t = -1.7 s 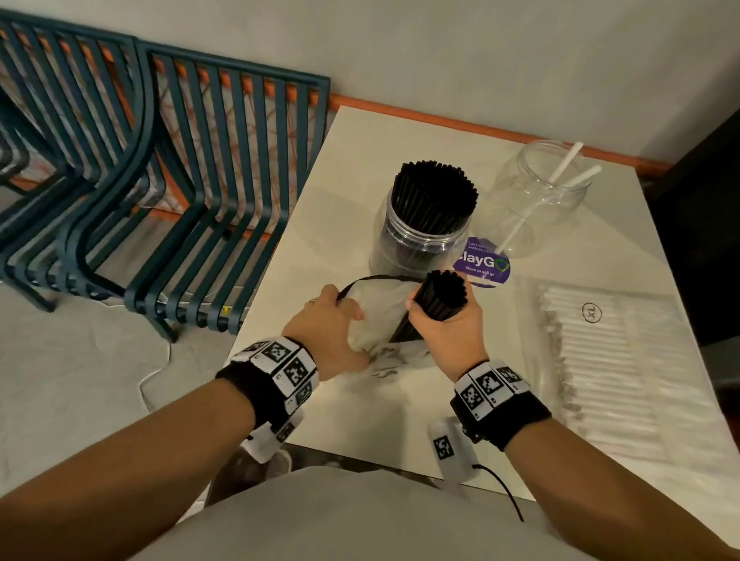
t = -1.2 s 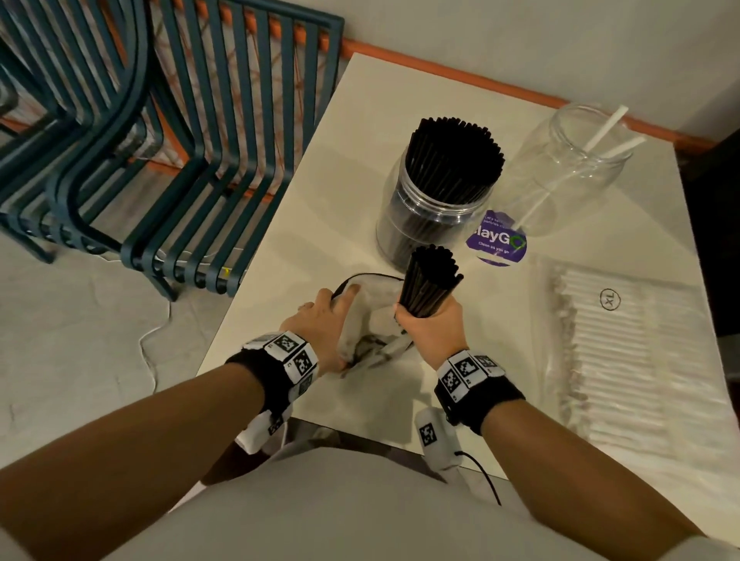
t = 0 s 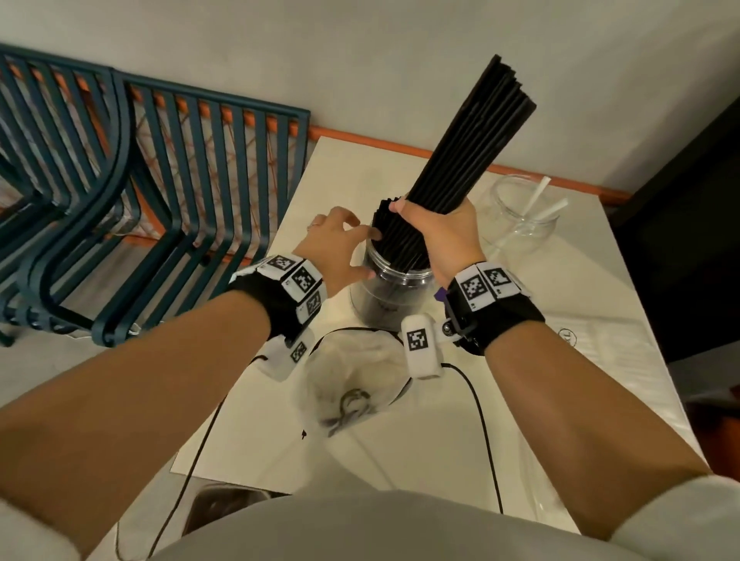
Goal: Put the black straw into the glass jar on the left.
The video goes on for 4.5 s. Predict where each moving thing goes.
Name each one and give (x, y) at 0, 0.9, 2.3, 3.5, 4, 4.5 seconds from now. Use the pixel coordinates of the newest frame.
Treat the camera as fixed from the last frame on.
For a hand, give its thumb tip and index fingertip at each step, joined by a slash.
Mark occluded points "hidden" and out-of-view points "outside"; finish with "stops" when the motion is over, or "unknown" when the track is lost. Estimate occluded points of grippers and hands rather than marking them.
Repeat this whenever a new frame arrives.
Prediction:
bundle of black straws: (458, 162) (430, 208) (413, 236) (404, 252) (405, 239) (405, 239)
left hand: (372, 271)/(377, 233) (367, 270)/(375, 250) (361, 264)/(375, 247) (362, 265)/(372, 247) (365, 262)/(371, 245) (411, 203)/(393, 204)
right hand: (393, 205)/(406, 204) (385, 240)/(421, 218) (401, 175)/(412, 192) (374, 230)/(391, 223) (377, 244)/(380, 217) (385, 257)/(437, 191)

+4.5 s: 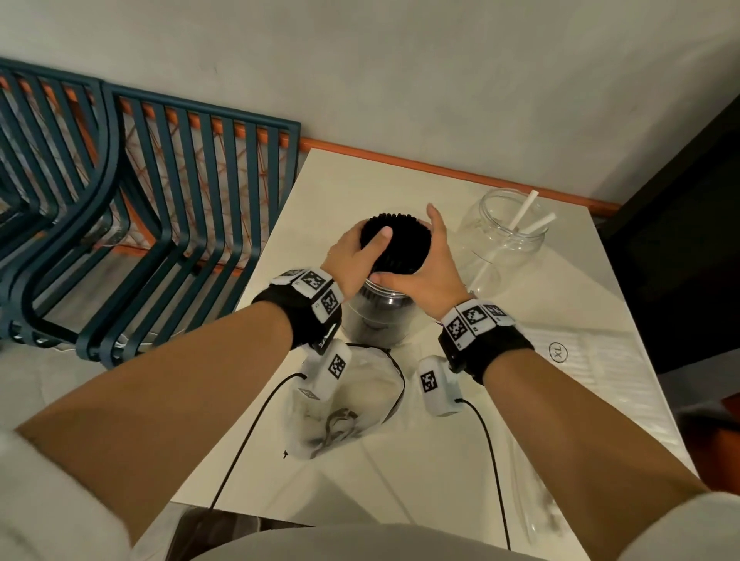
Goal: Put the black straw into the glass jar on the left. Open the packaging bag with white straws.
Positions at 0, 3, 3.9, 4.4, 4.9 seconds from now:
round clear glass jar: (497, 243) hidden (473, 309) stops

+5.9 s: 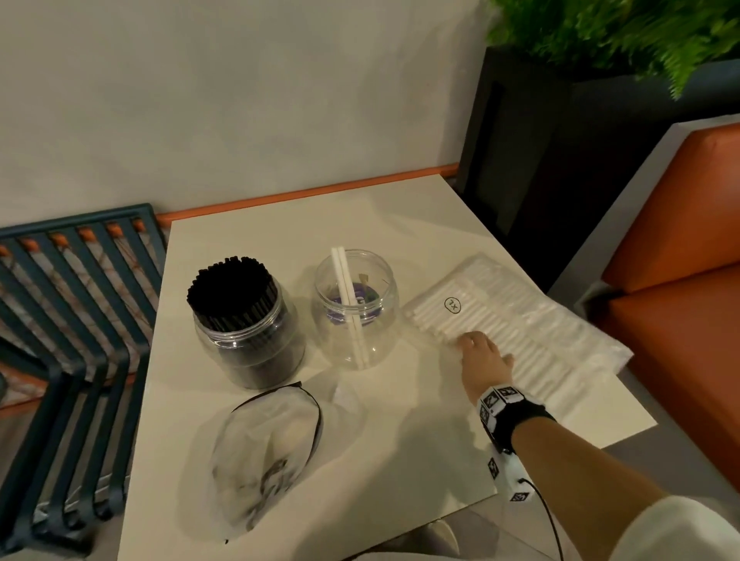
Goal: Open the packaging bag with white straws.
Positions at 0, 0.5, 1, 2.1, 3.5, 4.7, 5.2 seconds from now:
clear zip bag of white straws: hidden hidden hidden (571, 320) (483, 355) (515, 250) (509, 284)

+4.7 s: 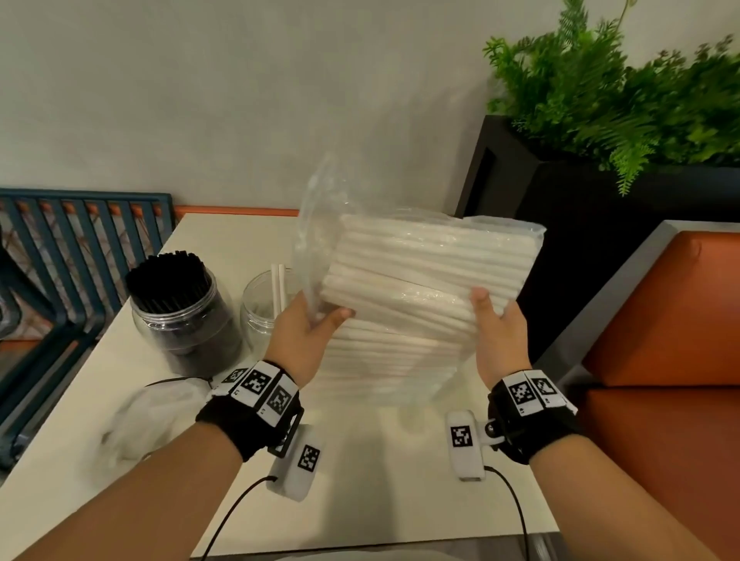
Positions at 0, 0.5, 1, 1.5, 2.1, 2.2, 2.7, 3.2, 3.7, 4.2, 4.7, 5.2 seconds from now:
clear zip bag of white straws: (410, 301) (397, 332) (390, 344) (392, 348) (398, 335) (396, 341) (398, 348) (418, 345) (249, 303) (178, 362) (161, 370) (156, 371)
left hand: (350, 307)/(346, 297) (346, 339)/(345, 341) (345, 350)/(316, 321) (322, 317)/(330, 320) (311, 312)/(326, 313) (312, 314)/(328, 315) (321, 313)/(337, 315) (315, 356)/(305, 359) (206, 319)/(187, 276) (118, 372)/(100, 340) (124, 321)/(143, 272) (162, 346)/(171, 289)
right hand: (475, 288)/(478, 286) (457, 297)/(468, 282) (458, 299)/(465, 288) (484, 288)/(471, 292) (503, 277)/(478, 284) (499, 279)/(476, 288) (400, 353)/(409, 250) (428, 344)/(437, 337) (301, 312)/(289, 319) (224, 396)/(229, 410) (221, 383)/(243, 370) (243, 332)/(294, 272)

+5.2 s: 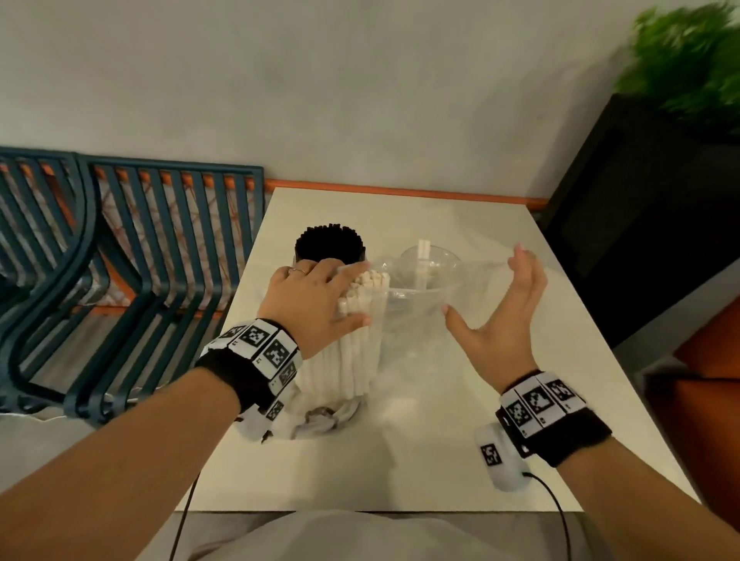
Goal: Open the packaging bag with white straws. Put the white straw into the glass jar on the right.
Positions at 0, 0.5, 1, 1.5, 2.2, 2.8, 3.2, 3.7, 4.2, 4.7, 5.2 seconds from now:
clear zip bag of white straws: (364, 338) (354, 338) (338, 333) (326, 336) (327, 343) (328, 336) (327, 339) (329, 339) (338, 349) (344, 363) (351, 368)
left hand: (371, 314)/(365, 260) (370, 318)/(363, 259) (329, 322)/(318, 301) (289, 316)/(284, 275) (280, 322)/(291, 310) (290, 284)/(301, 294) (310, 301)/(308, 273) (314, 348)/(306, 312) (365, 335)/(377, 271) (367, 314)/(377, 309) (382, 315)/(389, 308)
right hand: (447, 305)/(509, 248) (395, 301)/(392, 257) (347, 339)/(379, 252) (349, 339)/(380, 256) (345, 353)/(363, 282) (349, 354)/(369, 262) (343, 349)/(364, 285) (344, 356)/(361, 307) (343, 368)/(358, 320) (350, 402)/(372, 347) (389, 403)/(386, 375)

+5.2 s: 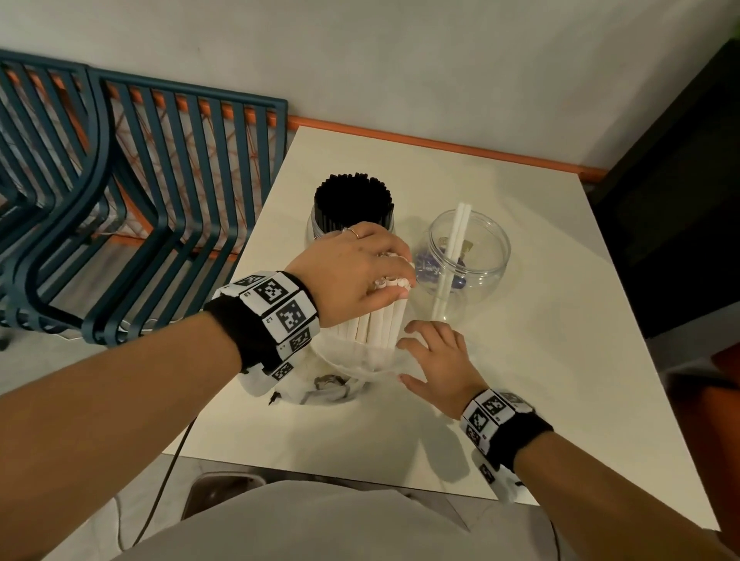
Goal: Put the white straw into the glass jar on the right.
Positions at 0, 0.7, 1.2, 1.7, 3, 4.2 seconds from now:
handful of white straws: hidden hidden hidden hidden (402, 304) (449, 277)
left hand: (406, 290)/(414, 281) (408, 292)/(413, 284) (403, 290)/(410, 281) (404, 289)/(410, 281) (397, 294)/(406, 229) (394, 279)/(394, 247)
right hand: (400, 378)/(399, 349) (394, 396)/(401, 371) (397, 379)/(412, 337) (399, 301)/(400, 275) (376, 302)/(390, 270) (448, 229)/(459, 224)

